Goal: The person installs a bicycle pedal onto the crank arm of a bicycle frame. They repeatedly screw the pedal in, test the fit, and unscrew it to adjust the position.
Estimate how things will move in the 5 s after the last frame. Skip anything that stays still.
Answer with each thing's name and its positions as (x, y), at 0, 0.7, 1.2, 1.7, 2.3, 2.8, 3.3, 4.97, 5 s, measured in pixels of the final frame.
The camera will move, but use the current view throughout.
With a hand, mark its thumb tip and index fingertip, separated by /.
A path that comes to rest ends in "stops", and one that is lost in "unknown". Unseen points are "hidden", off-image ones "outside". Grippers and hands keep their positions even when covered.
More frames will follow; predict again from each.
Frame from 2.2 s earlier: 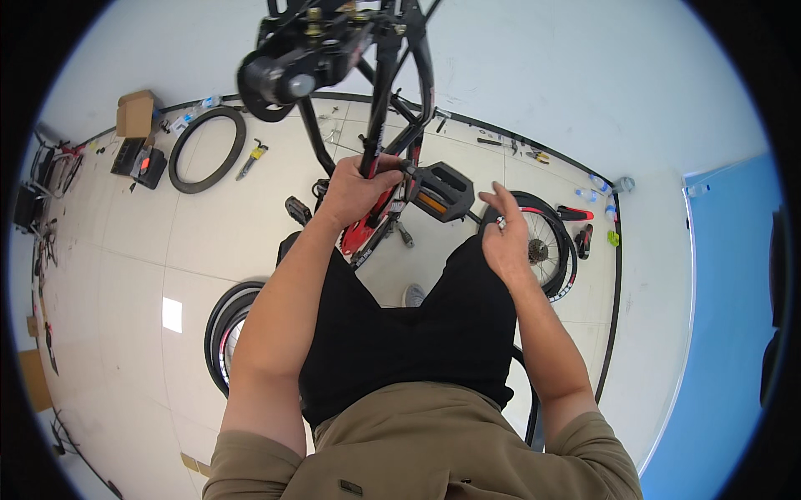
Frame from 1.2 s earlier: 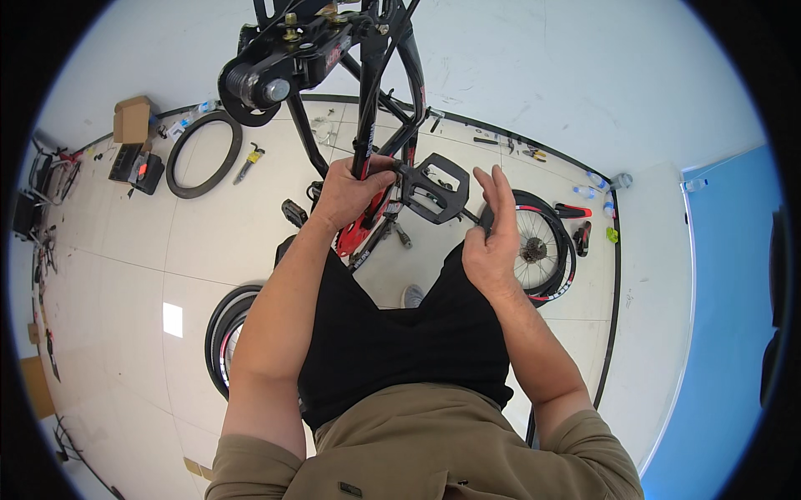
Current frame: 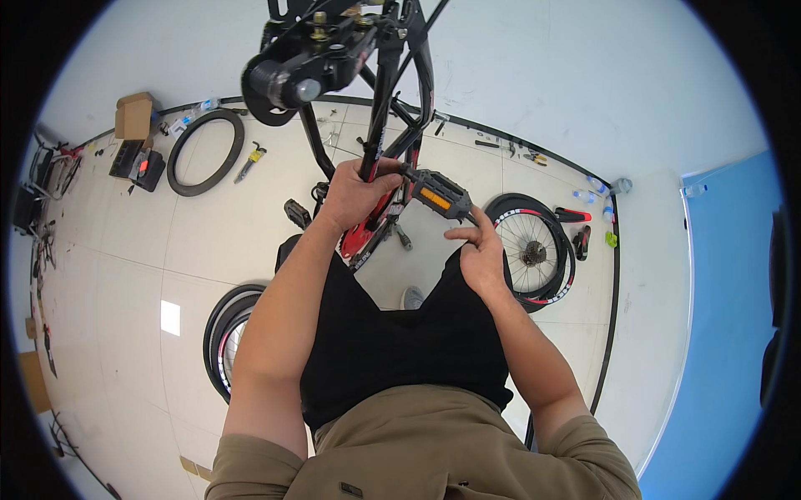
black and red bicycle frame: (380, 106) (378, 109) (375, 107) (383, 112) (394, 116) (392, 117) (397, 118) (317, 107) (318, 105)
black pedal with orange reflectors: (442, 195) (440, 195) (439, 192) (440, 195) (443, 192) (442, 188) (443, 196) (398, 206) (398, 205)
left hand: (396, 179)/(398, 168) (395, 180)/(398, 170) (394, 177)/(397, 167) (396, 178)/(399, 169) (401, 177)/(404, 168) (401, 175)/(404, 167) (403, 180)/(407, 162) (372, 191)/(382, 160) (373, 192)/(383, 160)
right hand: (469, 248)/(473, 205) (475, 193)/(467, 191) (469, 200)/(455, 198) (450, 226)/(467, 187) (461, 207)/(476, 182) (456, 208)/(458, 186) (473, 185)/(446, 198) (446, 265)/(435, 255) (444, 267)/(433, 256)

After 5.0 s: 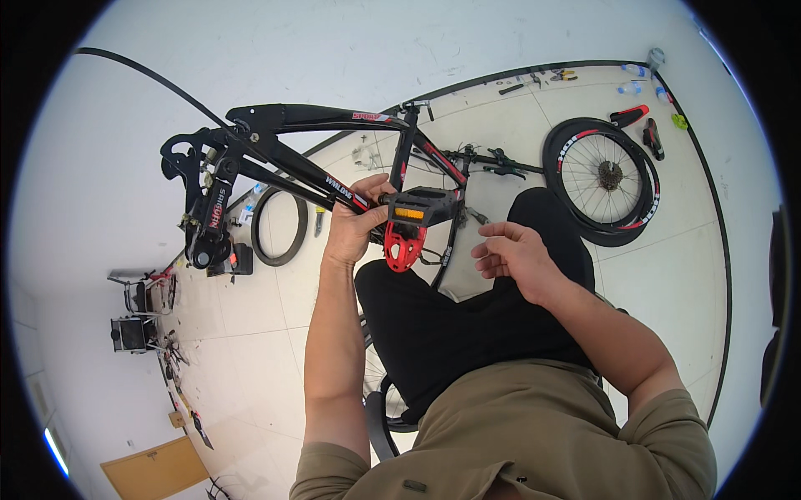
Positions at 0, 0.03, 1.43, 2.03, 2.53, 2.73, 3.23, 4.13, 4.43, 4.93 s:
black and red bicycle frame: (307, 171) (306, 170) (325, 165) (325, 166) (327, 163) (327, 163) (327, 163) (327, 162) (327, 162) (342, 169)
black pedal with orange reflectors: (422, 207) (421, 207) (440, 199) (440, 198) (442, 198) stops
left hand: (391, 208)/(387, 177) (392, 208)/(387, 177) (405, 207)/(398, 169) (405, 206)/(395, 167) (406, 198)/(402, 171) (407, 198)/(403, 171) (403, 194)/(399, 164) (405, 203)/(396, 160) (406, 200)/(397, 161) (407, 201)/(406, 179)
right hand: (490, 241)/(480, 234) (489, 243)/(479, 236) (487, 252)/(477, 242) (491, 242)/(482, 230) (478, 232)/(468, 213) (469, 220)/(458, 207) (466, 227)/(462, 203) (467, 221)/(460, 203) (468, 218)/(459, 205) (478, 224)/(478, 202)

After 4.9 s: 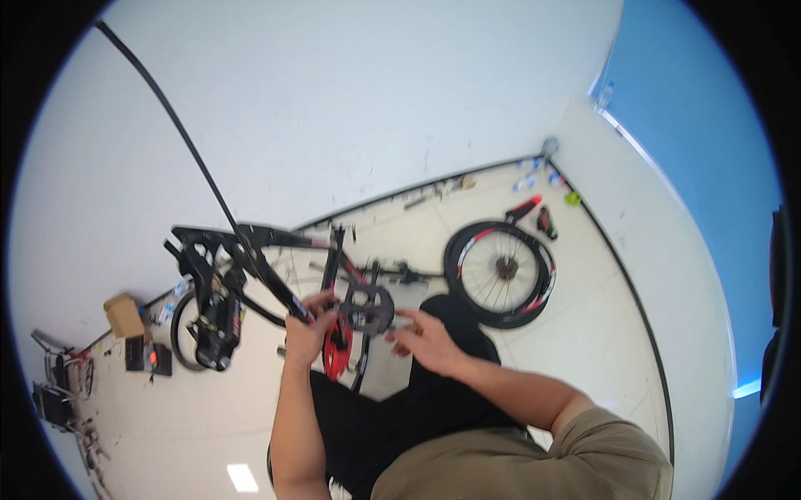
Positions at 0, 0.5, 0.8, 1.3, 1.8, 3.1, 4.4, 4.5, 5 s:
black and red bicycle frame: (278, 285) (310, 274) (328, 246) (339, 259) (321, 269) (303, 270) (289, 288) stops
black pedal with orange reflectors: (368, 309) (381, 295) (392, 281) (389, 291) (392, 293) hidden (386, 318) stops
left hand: (335, 316)/(333, 296) (347, 305)/(344, 287) (357, 297)/(356, 279) (359, 294)/(355, 279) (356, 298)/(354, 284) (326, 290)/(335, 302) (352, 327)/(345, 289) stops
right hand: (398, 331)/(395, 313) (416, 313)/(414, 295) (421, 316)/(422, 290) (416, 311)/(419, 284) (429, 313)/(424, 291) (416, 358)/(407, 355) (403, 313)/(387, 323) stops

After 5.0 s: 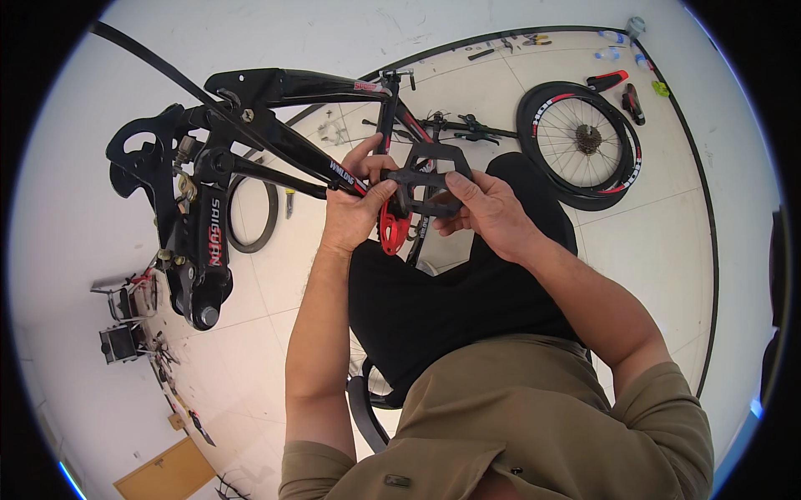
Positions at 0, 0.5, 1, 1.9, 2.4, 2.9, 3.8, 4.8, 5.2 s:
black and red bicycle frame: (307, 155) (300, 157) (299, 159) (297, 160) (297, 159) (283, 169) (312, 139) (344, 122) (310, 131)
black pedal with orange reflectors: (434, 179) (432, 181) (434, 179) (432, 173) (431, 174) (427, 179) (432, 164) (430, 153) (378, 172)
left hand: (396, 186)/(379, 140) (391, 176)/(383, 143) (388, 179)/(382, 142) (394, 185)/(376, 136) (393, 185)/(379, 139) (384, 179)/(375, 144) (385, 165)/(380, 141) (387, 157)/(382, 138) (377, 159)/(373, 138)
right hand: (452, 175)/(437, 186) (441, 208)/(452, 146) (454, 206)/(444, 147) (454, 190)/(452, 138) (453, 195)/(449, 141) (449, 200)/(441, 162) (501, 204)/(471, 193) (433, 450)/(403, 455) (420, 212)/(392, 204)

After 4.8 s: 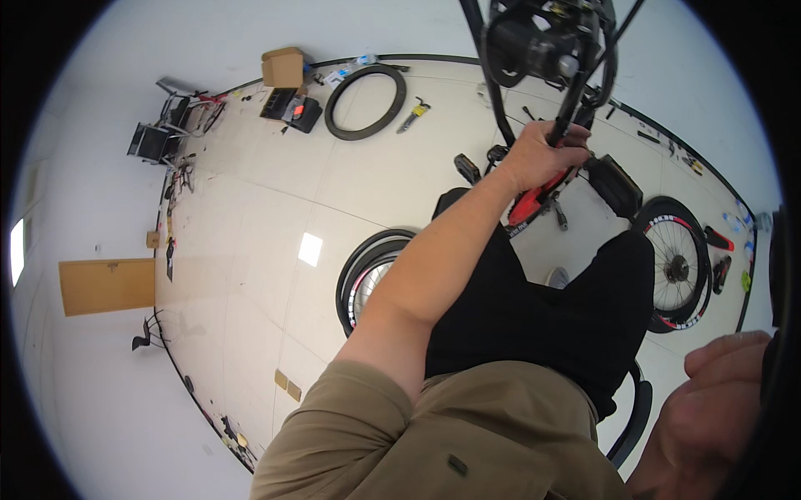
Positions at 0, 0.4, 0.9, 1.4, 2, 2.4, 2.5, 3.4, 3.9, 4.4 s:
black and red bicycle frame: (569, 102) (538, 82) (550, 84) (562, 86) (571, 101) (582, 105) stops
black pedal with orange reflectors: (615, 186) (620, 173) (595, 179) (604, 184) (588, 197) (604, 207) (606, 203) (608, 192) (609, 193) (610, 199)
left hand: (584, 159)/(585, 141) (574, 153)/(576, 134) (571, 140)/(571, 137) (564, 128)/(558, 135) (565, 147)/(568, 128) (575, 141)/(567, 138) (575, 141)/(567, 137) (568, 142)/(570, 129) (574, 139)/(565, 140) (570, 152)/(566, 135)
right hand: (594, 449)/(595, 444) (621, 229)/(615, 205) (577, 191)/(585, 156) (589, 131)/(583, 153) (579, 167)/(590, 158) (582, 166)/(588, 170) (583, 164)/(585, 168) (588, 155)/(576, 175) (586, 155)/(576, 172) (583, 167)/(594, 175)

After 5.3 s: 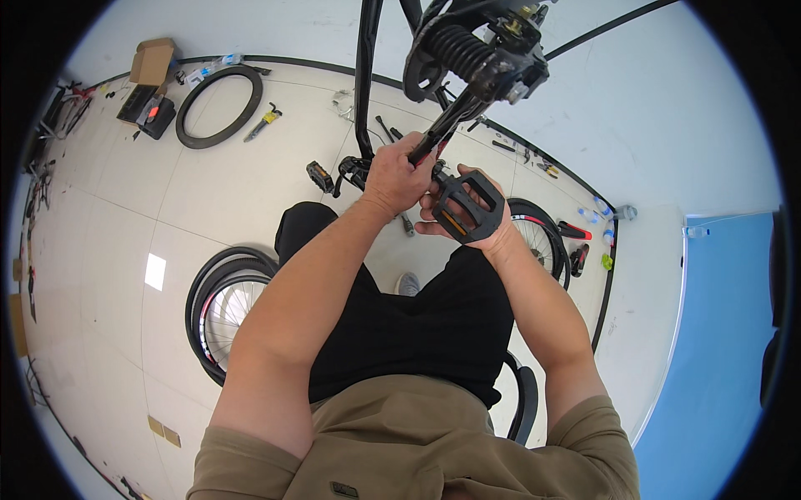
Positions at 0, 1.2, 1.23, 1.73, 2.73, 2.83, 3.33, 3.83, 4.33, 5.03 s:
black and red bicycle frame: (444, 122) (466, 118) (464, 119) (444, 124) (443, 126) (442, 126) (437, 122) (420, 102) (377, 93) (387, 85)
left hand: (434, 153)/(426, 155) (448, 149)/(436, 147) (445, 148)/(434, 148) (435, 153)/(427, 153) (432, 155)/(427, 153) (433, 154)/(428, 152) (431, 151)/(422, 154) (423, 146)/(416, 151) (406, 145)/(405, 146) (421, 178)/(433, 136)
right hand: (461, 166)/(438, 184) (453, 168)/(456, 185) (453, 171)/(459, 186) (470, 154)/(459, 172) (450, 169)/(439, 188) (449, 169)/(443, 188) (445, 175)/(449, 184) (438, 166)/(430, 180) (442, 224)/(448, 192) (478, 188)/(459, 183)

